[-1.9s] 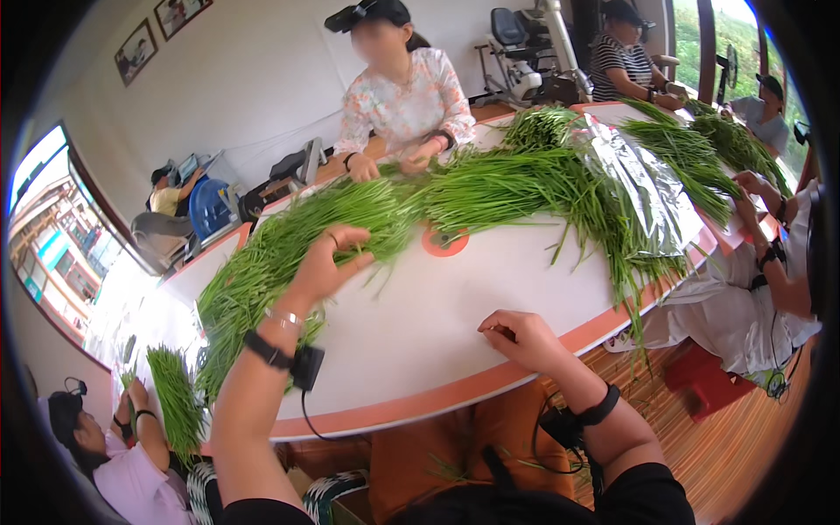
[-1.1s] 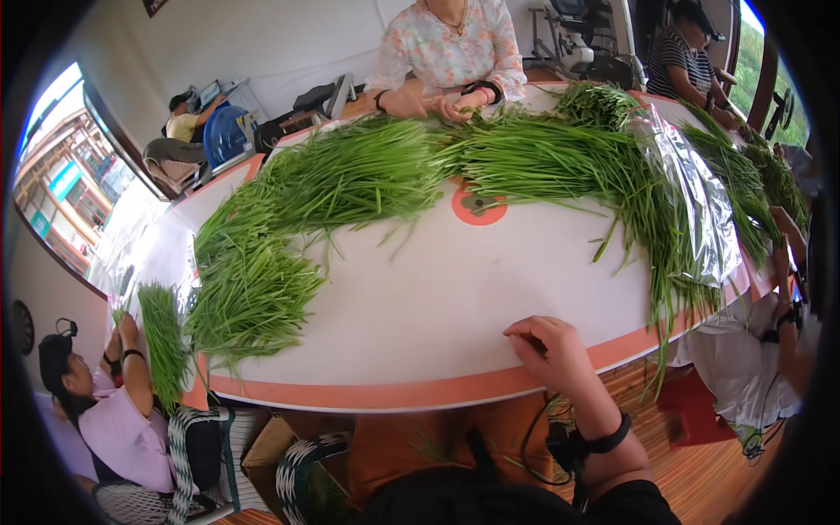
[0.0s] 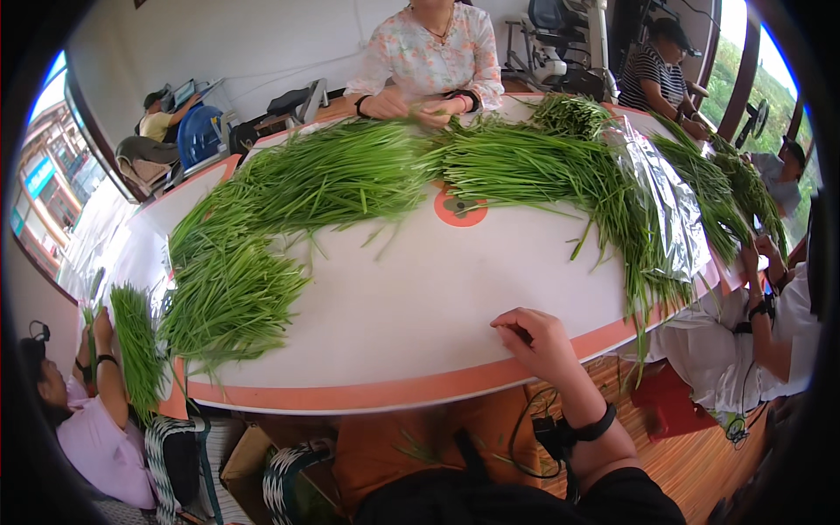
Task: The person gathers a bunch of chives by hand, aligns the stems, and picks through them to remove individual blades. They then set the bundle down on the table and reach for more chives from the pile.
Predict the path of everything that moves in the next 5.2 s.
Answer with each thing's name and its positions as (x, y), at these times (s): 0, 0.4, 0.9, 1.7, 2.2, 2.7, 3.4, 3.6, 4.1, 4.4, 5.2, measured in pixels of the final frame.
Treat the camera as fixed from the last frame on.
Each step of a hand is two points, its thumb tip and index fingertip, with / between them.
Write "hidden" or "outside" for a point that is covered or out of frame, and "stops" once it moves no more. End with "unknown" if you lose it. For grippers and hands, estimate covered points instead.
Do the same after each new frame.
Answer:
bunch of green chives: hidden hidden hidden (510, 191) (466, 202) (457, 209) (450, 251) (446, 252) (430, 261) (428, 258) (436, 250)
left hand: (340, 511)/(345, 520) (328, 514)/(334, 524) (367, 451)/(376, 462) (442, 214)/(453, 215) (454, 212)/(458, 208) (438, 197)/(439, 202) (449, 208)/(451, 221) (456, 209)/(457, 227) (454, 215)/(454, 229) (455, 216)/(453, 231) (434, 196)/(448, 198)
right hand: (505, 327)/(502, 321) (500, 329)/(495, 321) (498, 326)/(495, 318) (500, 203)/(499, 193) (473, 203)/(474, 196) (462, 204)/(463, 196) (445, 208)/(454, 202) (454, 194)/(460, 196) (466, 203)/(463, 200) (478, 198)/(463, 194) (448, 208)/(448, 168)

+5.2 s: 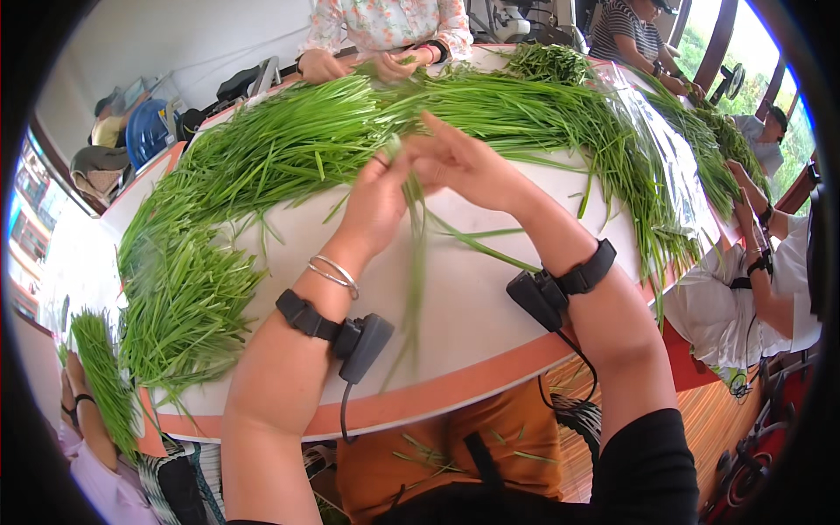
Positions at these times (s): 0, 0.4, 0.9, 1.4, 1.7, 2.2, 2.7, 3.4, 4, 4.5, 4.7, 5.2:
bunch of green chives: (417, 217) (423, 172) (416, 245) (408, 239) (405, 235) (406, 236) (410, 239) (411, 246) stops
left hand: (410, 149)/(427, 152) (390, 141)/(410, 148) (409, 151)/(405, 175) (423, 155)/(424, 149) (413, 153)/(416, 162) (409, 150)/(416, 153) (410, 147)/(424, 153) (377, 134)/(392, 158) (397, 147)/(413, 150) (394, 141)/(409, 143) (406, 145)/(416, 144) (414, 148)/(424, 142)
right hand: (428, 163)/(423, 117) (429, 190)/(418, 185) (480, 157)/(477, 146) (436, 162)/(434, 162) (429, 163)/(430, 167) (432, 155)/(427, 171) (427, 160)/(424, 173) (503, 98)/(500, 107) (456, 142)/(462, 147) (444, 191)/(450, 195) (441, 176)/(441, 178) (436, 189)/(447, 203)

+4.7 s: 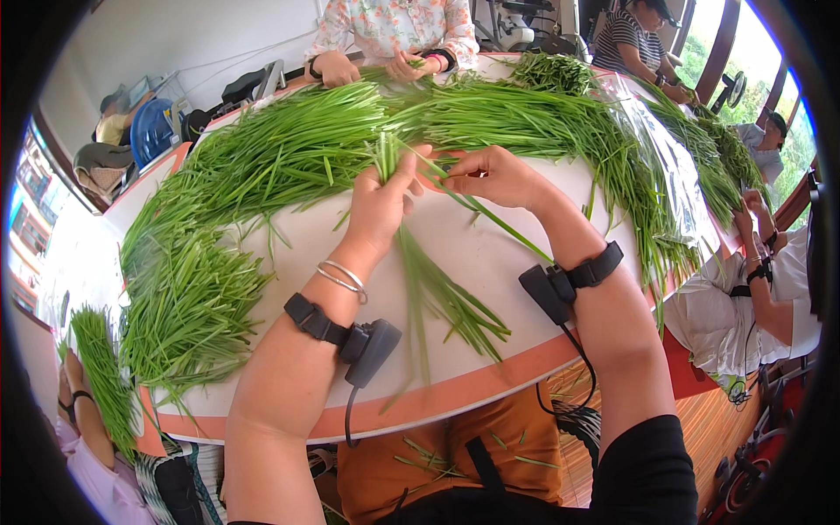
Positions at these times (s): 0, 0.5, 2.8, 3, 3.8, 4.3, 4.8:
left hand: (415, 152)/(425, 151) (423, 155)/(432, 150) (419, 161)/(432, 168) (423, 160)/(435, 169) (413, 155)/(419, 174) (430, 162)/(433, 178) (425, 156)/(433, 156)
right hand: (448, 183)/(448, 185) (443, 196)/(453, 210) (490, 160)/(495, 155) (478, 150)/(482, 150) (494, 159)/(493, 135) (483, 161)/(473, 152) (440, 173)/(445, 175)

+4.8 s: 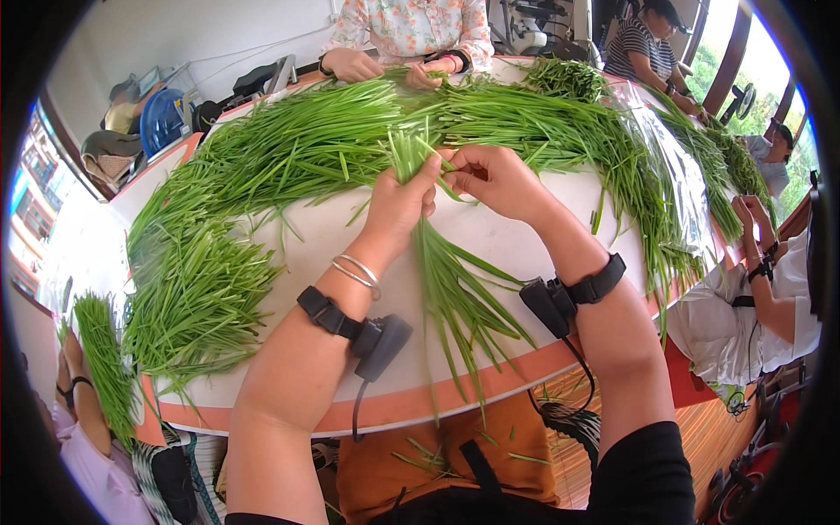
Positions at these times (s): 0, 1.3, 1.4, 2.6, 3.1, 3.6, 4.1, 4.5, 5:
left hand: (441, 155)/(449, 156) (436, 157)/(441, 163) (435, 156)/(443, 163) (409, 143)/(423, 160) (436, 150)/(420, 182) (447, 158)/(448, 164) (419, 149)/(426, 166) (440, 157)/(440, 162) (411, 145)/(414, 165)
right hand: (455, 174)/(459, 175) (486, 181)/(480, 170) (482, 176)/(475, 167) (496, 155)/(488, 153) (492, 160)/(488, 151) (467, 171)/(469, 173) (499, 160)/(497, 151) (474, 166)/(474, 158) (492, 165)/(490, 156)

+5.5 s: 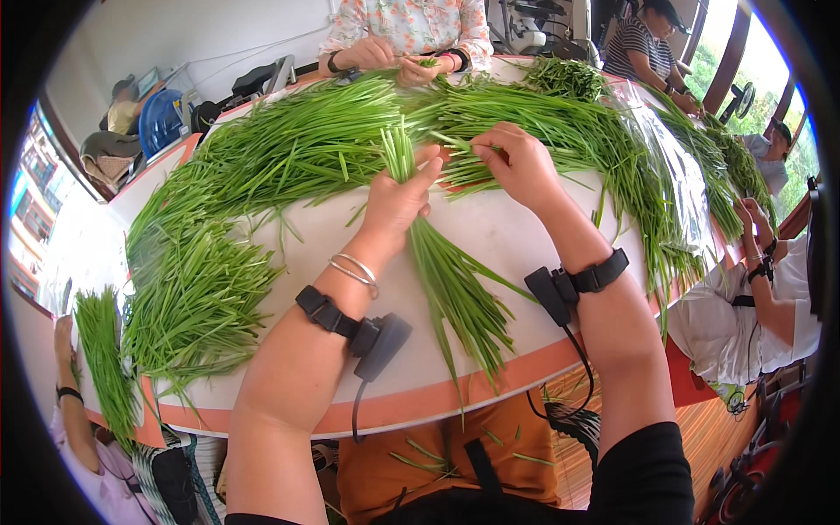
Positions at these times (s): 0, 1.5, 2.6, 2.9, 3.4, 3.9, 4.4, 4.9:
bunch of green chives: (432, 249) (435, 249) (432, 248) (435, 240) (438, 236) (444, 237) (434, 247) (431, 246)
left hand: (438, 156)/(440, 157) (433, 150)/(436, 155) (424, 148)/(424, 165) (423, 146)/(434, 142) (407, 141)/(429, 143) (425, 146)/(442, 143) (422, 142)/(431, 169) (434, 149)/(435, 171)
right hand: (480, 150)/(477, 144) (470, 160)/(469, 154) (533, 115)/(530, 100) (487, 126)/(478, 116) (467, 172)/(456, 160) (457, 180)/(458, 182) (504, 161)/(506, 152) (488, 155)/(495, 150)

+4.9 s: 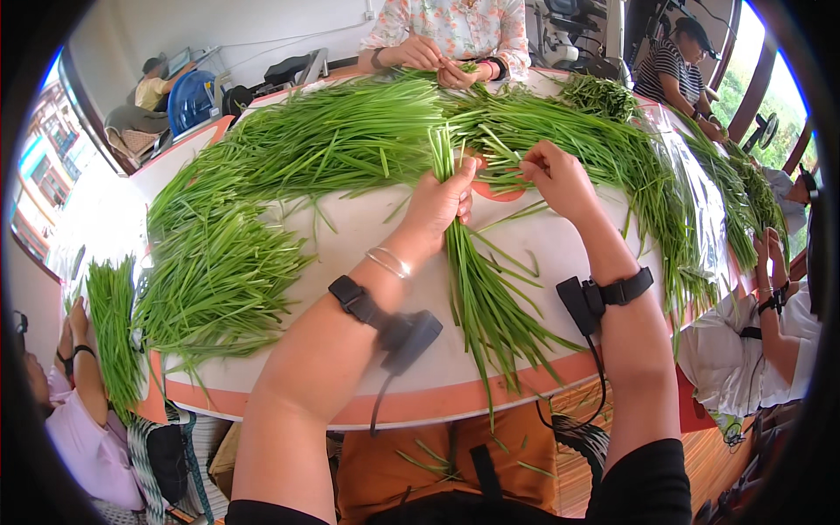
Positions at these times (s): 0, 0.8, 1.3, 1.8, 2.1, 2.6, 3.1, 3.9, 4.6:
left hand: (475, 155)/(473, 176) (489, 174)/(485, 175) (484, 171)/(482, 165) (454, 143)/(465, 164) (462, 150)/(469, 174) (473, 158)/(476, 172) (478, 166)/(475, 176) (478, 168)/(471, 173) (484, 174)/(473, 176)
right hand: (523, 166)/(529, 161) (496, 161)/(490, 154) (494, 182)/(493, 184) (538, 172)/(533, 169) (519, 207)/(519, 200) (508, 184)/(506, 176) (524, 175)/(523, 169) (501, 181)/(502, 182) (488, 189)/(494, 200)

